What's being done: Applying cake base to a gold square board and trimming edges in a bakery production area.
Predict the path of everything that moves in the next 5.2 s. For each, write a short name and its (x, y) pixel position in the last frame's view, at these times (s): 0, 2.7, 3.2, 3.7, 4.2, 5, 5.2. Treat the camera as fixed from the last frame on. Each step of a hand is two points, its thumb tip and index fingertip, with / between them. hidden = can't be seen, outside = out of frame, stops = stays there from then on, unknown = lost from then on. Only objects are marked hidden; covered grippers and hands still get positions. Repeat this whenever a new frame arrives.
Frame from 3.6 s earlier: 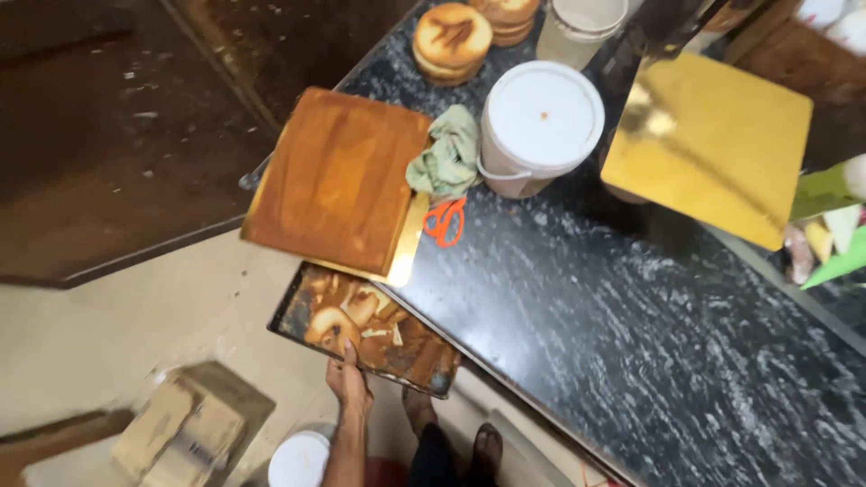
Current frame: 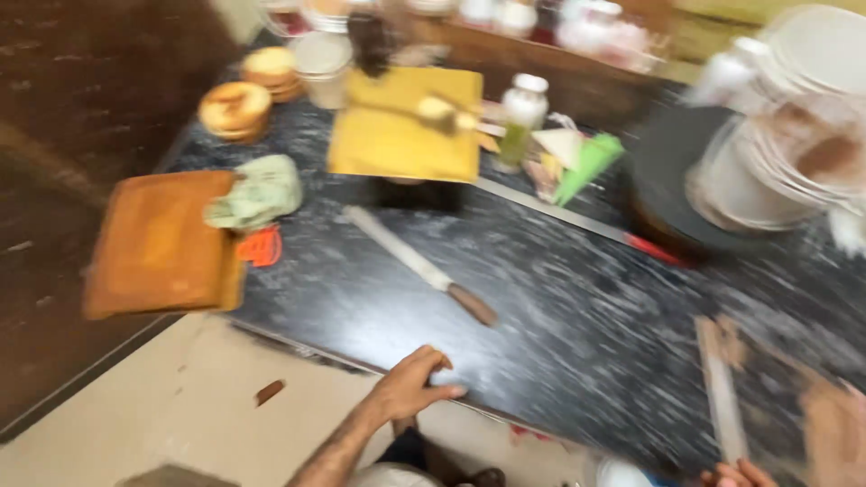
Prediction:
round black cake turntable: (690, 176) (400, 389) (419, 308) (423, 317) (395, 330) stops
square sponge cake on gold board: (164, 243) (164, 243) (164, 243) outside outside outside (340, 462)
left hand: (456, 399)/(443, 375) outside/(370, 472) (381, 408)/(380, 383) outside (54, 464)/(86, 434) outside/(281, 477) (322, 432)/(339, 421)
right hand: (742, 458)/(715, 461) (644, 158)/(650, 150) (477, 301)/(490, 260) (478, 349)/(464, 318) (514, 347)/(507, 332) (505, 423)/(499, 404) (594, 445)/(589, 423)

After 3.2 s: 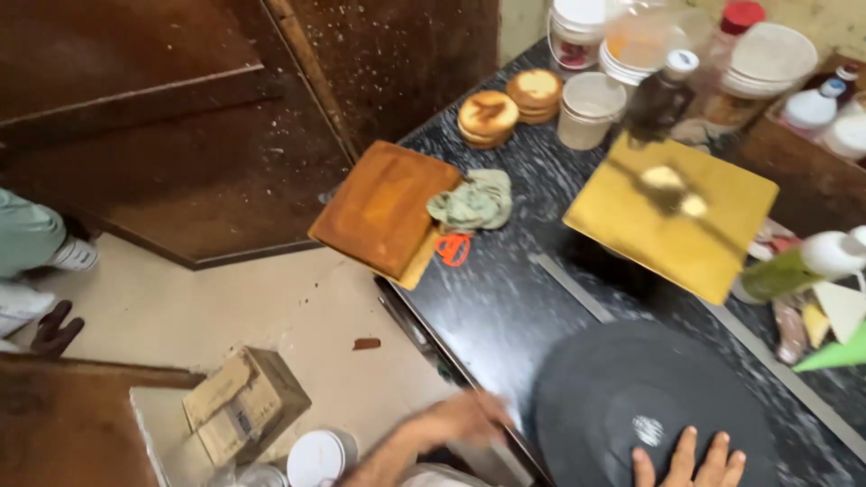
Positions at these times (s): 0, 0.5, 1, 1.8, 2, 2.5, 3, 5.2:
round black cake turntable: (648, 427) (610, 416) (582, 400) (582, 400) (582, 400) hidden hidden hidden
square sponge cake on gold board: (387, 211) (343, 211) (361, 200) (450, 398) (540, 434) (533, 367) (563, 413) hidden
left hand: (479, 413)/(493, 395) (255, 222)/(283, 240) (304, 223)/(326, 223) (359, 368)/(376, 368) (435, 382)/(447, 385) (438, 364)/(447, 334) (464, 439)/(483, 419) unknown
right hand: (641, 443)/(694, 430) (581, 464)/(594, 427) outside/(606, 475) outside outside outside outside outside

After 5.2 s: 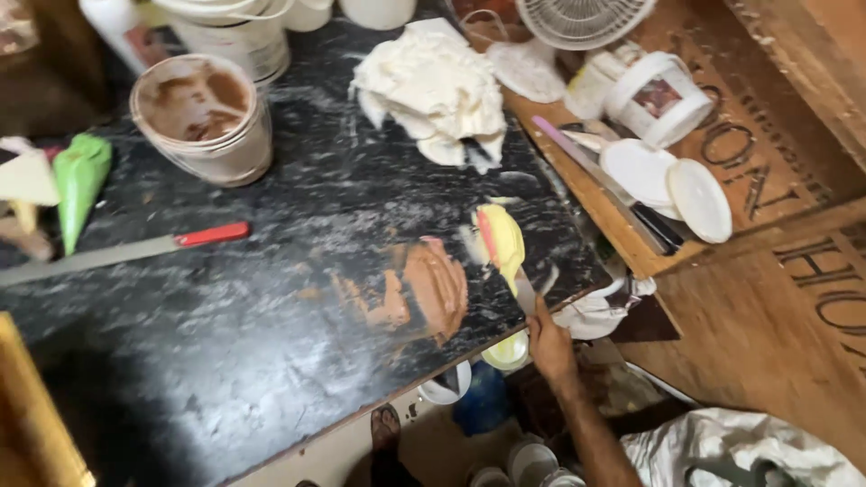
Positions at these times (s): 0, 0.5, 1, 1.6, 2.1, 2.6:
blue-handled palette knife: (518, 281) (465, 310) (381, 367) (404, 351) (440, 345) (370, 400)
right hand: (530, 318)/(537, 294) (478, 366)/(467, 330) (433, 401)/(420, 376) (425, 409)/(434, 374) (446, 399)/(442, 358) (396, 444)/(395, 438)

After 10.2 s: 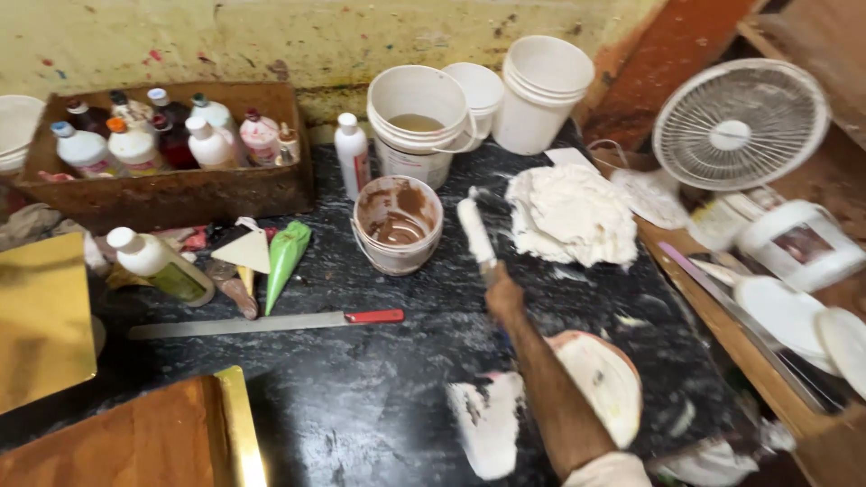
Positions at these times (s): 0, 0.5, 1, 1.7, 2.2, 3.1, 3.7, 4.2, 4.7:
blue-handled palette knife: (486, 264) (610, 404) (440, 443) (433, 448) stops
cocoa powder bag with red clip: hidden hidden hidden hidden outside (645, 404) (646, 395) (658, 399) (631, 477)
right hand: (494, 288)/(499, 262) (618, 476)/(613, 450) outside (577, 411)/(579, 406) outside (626, 331)/(630, 337) (637, 327)/(645, 338) (684, 345)/(680, 347) outside/(669, 474)

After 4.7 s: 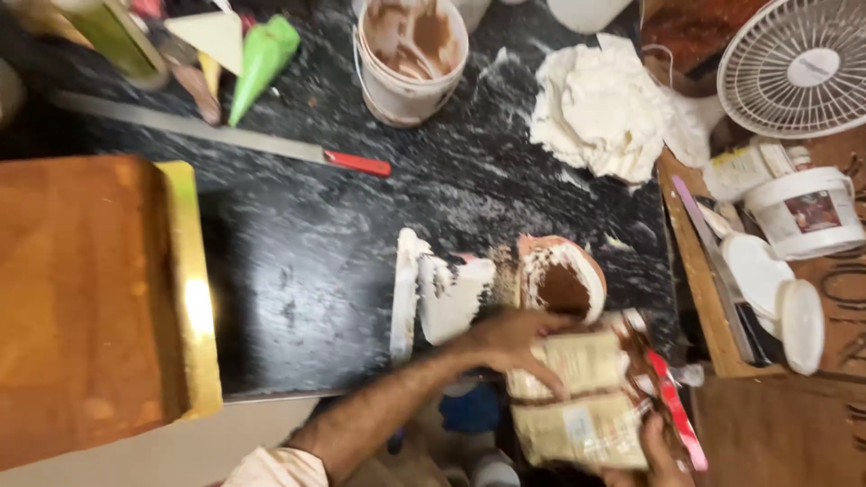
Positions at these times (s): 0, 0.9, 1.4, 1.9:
cocoa powder bag with red clip: (589, 399) (637, 349) (559, 418) hidden
left hand: (556, 388)/(570, 328) (318, 386)/(290, 312) (307, 388)/(274, 319) (287, 390)/(264, 320)
right hand: (659, 437)/(626, 406) (723, 426)/(663, 358) (599, 451)/(573, 418) (523, 362)/(529, 358)

